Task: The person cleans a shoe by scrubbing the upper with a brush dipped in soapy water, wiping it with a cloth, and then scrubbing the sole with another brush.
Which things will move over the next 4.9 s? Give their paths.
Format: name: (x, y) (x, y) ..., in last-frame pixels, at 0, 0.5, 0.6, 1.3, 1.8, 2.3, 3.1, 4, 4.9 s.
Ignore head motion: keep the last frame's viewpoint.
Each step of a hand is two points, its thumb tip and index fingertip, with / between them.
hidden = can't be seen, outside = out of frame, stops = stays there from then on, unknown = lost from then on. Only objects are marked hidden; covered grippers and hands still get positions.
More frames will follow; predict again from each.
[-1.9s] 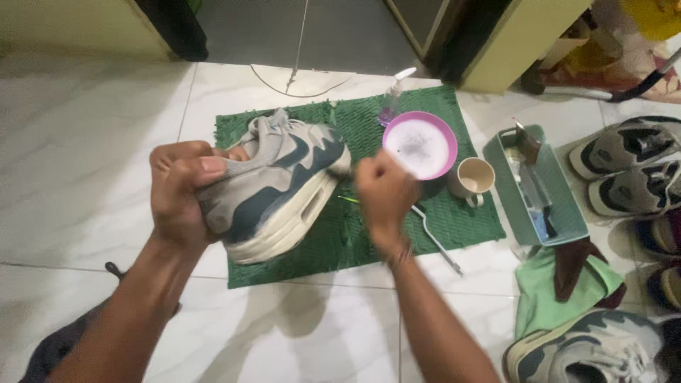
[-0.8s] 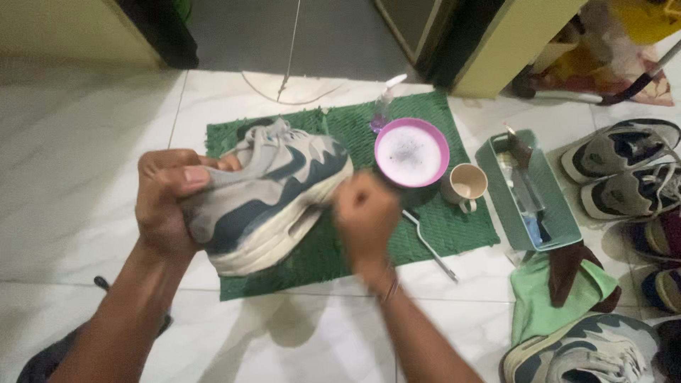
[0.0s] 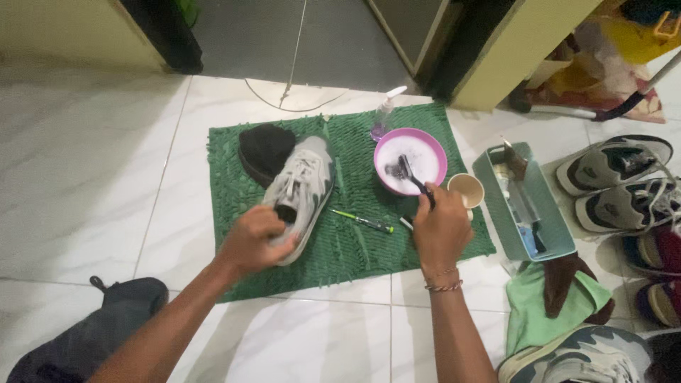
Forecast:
grey and teal sneaker: (298, 197) (296, 190) (288, 189) (285, 183) (287, 185) (286, 183) (281, 189) (290, 192) (285, 197)
black scrubbing brush: (417, 183) (413, 191) (421, 189) (311, 207) (304, 219) (313, 210) (299, 243) (338, 176) (336, 184)
left hand: (297, 232)/(280, 232) (303, 231)/(284, 226) (287, 218)/(267, 216) (273, 194)/(248, 204) (279, 190)/(257, 199) (273, 187)/(254, 199) (261, 184)/(258, 177) (278, 198)/(265, 204) (275, 219)/(259, 221)
right hand: (422, 201)/(428, 188) (417, 210)/(421, 198) (422, 210)/(428, 201) (334, 190)/(340, 206) (318, 191)/(329, 204) (333, 192)/(340, 203) (327, 221)/(340, 239) (353, 154)/(361, 172) (353, 158)/(359, 173)

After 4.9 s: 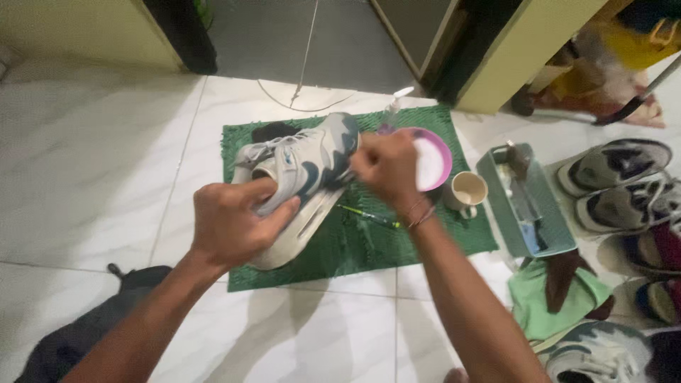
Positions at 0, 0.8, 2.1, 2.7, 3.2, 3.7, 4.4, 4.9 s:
grey and teal sneaker: (300, 183) (295, 191) (300, 155) (289, 125) (282, 123) (271, 111) (285, 142) (298, 191)
black scrubbing brush: (347, 174) (359, 188) hidden (320, 171) (319, 159) (306, 165) (315, 170) (360, 181)
left hand: (290, 202)/(275, 205) (279, 195)/(276, 188) (287, 174)/(276, 177) (294, 163)/(280, 178) (298, 166)/(284, 175) (293, 170)/(277, 181) (289, 166)/(276, 168) (287, 194)/(281, 187)
right hand: (364, 150)/(369, 164) (370, 165)/(375, 180) (364, 163)/(369, 180) (316, 191)/(318, 191) (319, 179)/(319, 182) (315, 179)/(313, 182) (310, 185)/(311, 185) (353, 198)/(352, 202)

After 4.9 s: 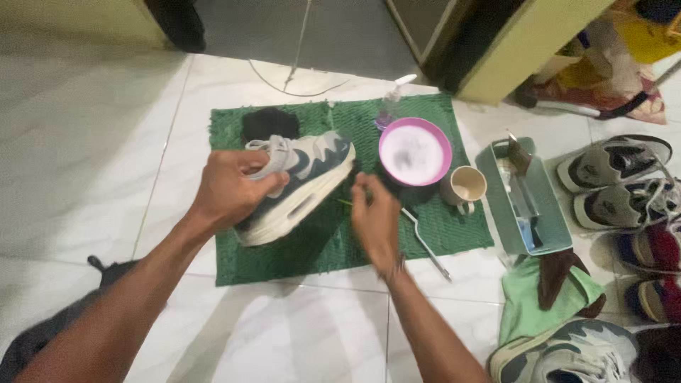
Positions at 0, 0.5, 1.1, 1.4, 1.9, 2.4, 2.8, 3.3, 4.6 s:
grey and teal sneaker: (294, 183) (286, 189) (277, 175) (281, 180) (282, 190) (281, 183) (277, 184) (287, 159) (288, 177)
black scrubbing brush: (359, 174) (352, 180) (332, 188) (307, 212) (326, 210) (320, 203) (353, 179) (420, 140) (428, 172)
left hand: (283, 186)/(276, 179) (274, 179)/(272, 178) (261, 165)/(259, 154) (260, 164)/(257, 157) (265, 180)/(265, 168) (262, 176)/(264, 163) (255, 180)/(256, 171) (258, 163)/(249, 157) (317, 176)/(298, 134)
right hand: (351, 192)/(350, 196) (349, 198)/(344, 197) (336, 192)/(334, 191) (315, 206)/(315, 209) (346, 203)/(342, 201) (333, 205)/(331, 202) (348, 193)/(347, 190) (417, 161)/(424, 145) (433, 188)/(438, 184)

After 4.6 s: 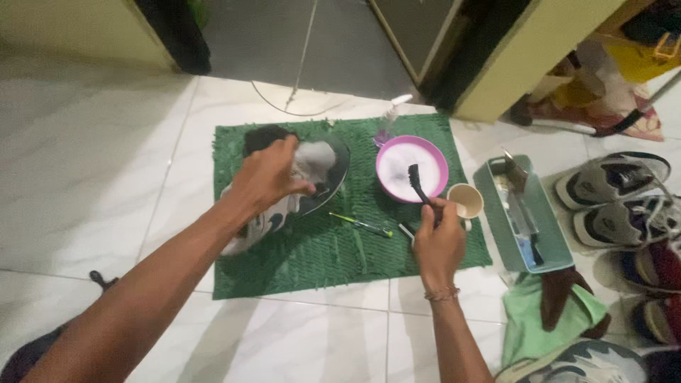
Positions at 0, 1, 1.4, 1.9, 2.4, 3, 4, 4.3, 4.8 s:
grey and teal sneaker: (285, 196) (291, 223) (287, 224) (290, 222) (294, 220) (281, 225) (295, 225) (293, 226) (286, 222)
black scrubbing brush: (421, 189) (324, 184) (306, 196) (317, 194) (326, 187) (300, 200) (341, 198) (331, 197) (334, 199)
left hand: (313, 195)/(295, 155) (282, 217)/(247, 201) (285, 228)/(255, 216) (285, 228)/(249, 210) (290, 219)/(259, 201) (284, 225)/(260, 209) (289, 223)/(273, 211) (283, 225)/(256, 205) (276, 225)/(272, 221)
right hand: (427, 205)/(431, 201) (335, 166)/(343, 185) (337, 173)/(340, 191) (345, 174)/(349, 191) (347, 174)/(351, 193) (333, 184)/(337, 201) (358, 190)/(362, 208) (352, 188)/(356, 205) (349, 191)/(353, 207)

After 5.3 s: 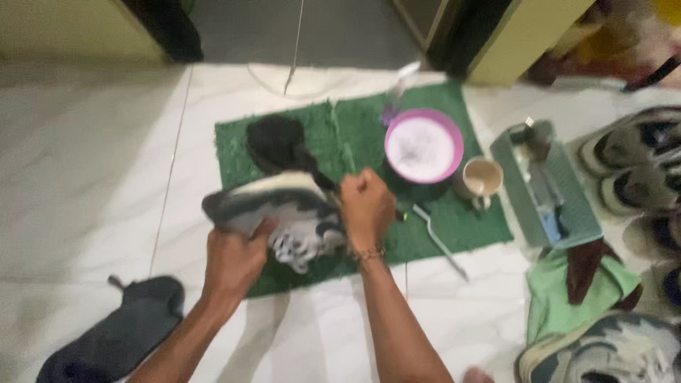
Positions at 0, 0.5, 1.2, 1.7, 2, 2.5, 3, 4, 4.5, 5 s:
black scrubbing brush: (331, 185) (334, 181) (316, 182) (307, 186) (324, 170) (321, 177) (328, 185) (332, 175) (320, 187) (323, 184)
right hand: (347, 173)/(352, 188) (345, 163)/(353, 177) (335, 148)/(347, 164) (327, 149)/(337, 163) (331, 150)/(340, 165) (336, 147)/(347, 161) (345, 153)/(355, 167) stops

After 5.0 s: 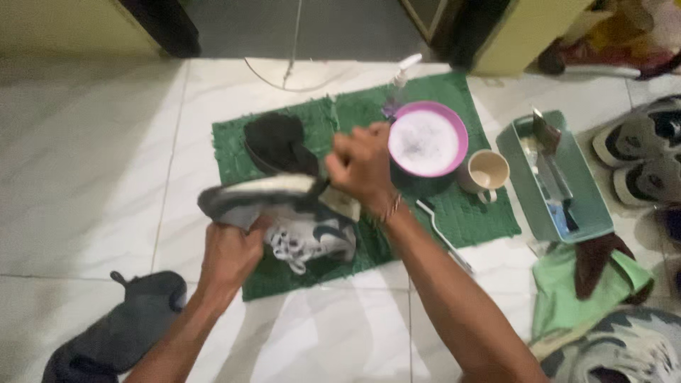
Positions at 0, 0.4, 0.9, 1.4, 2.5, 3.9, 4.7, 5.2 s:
grey and teal sneaker: (285, 219) (284, 221) (284, 215) (288, 223) (287, 228) (216, 159) (176, 174) (224, 198)
black scrubbing brush: (321, 184) (322, 192) (329, 184) (338, 181) (308, 199) (368, 228) stops
dark grey cloth: (117, 329) (117, 329) (117, 329) (117, 329) (117, 329) (117, 329) (289, 190) (253, 156)
left hand: (264, 221)/(263, 211) (265, 223)/(265, 210) (264, 222)/(267, 214) (267, 224)/(265, 214) (277, 245)/(277, 240) (199, 163)/(161, 150) (159, 175)/(118, 164) (188, 200)/(173, 155)
right hand: (338, 154)/(348, 166) (340, 153)/(350, 164) (341, 159)/(353, 169) (347, 153)/(356, 164) (335, 177)/(339, 195) (299, 225)/(294, 220) (267, 191)/(275, 198) (245, 171)/(216, 151)

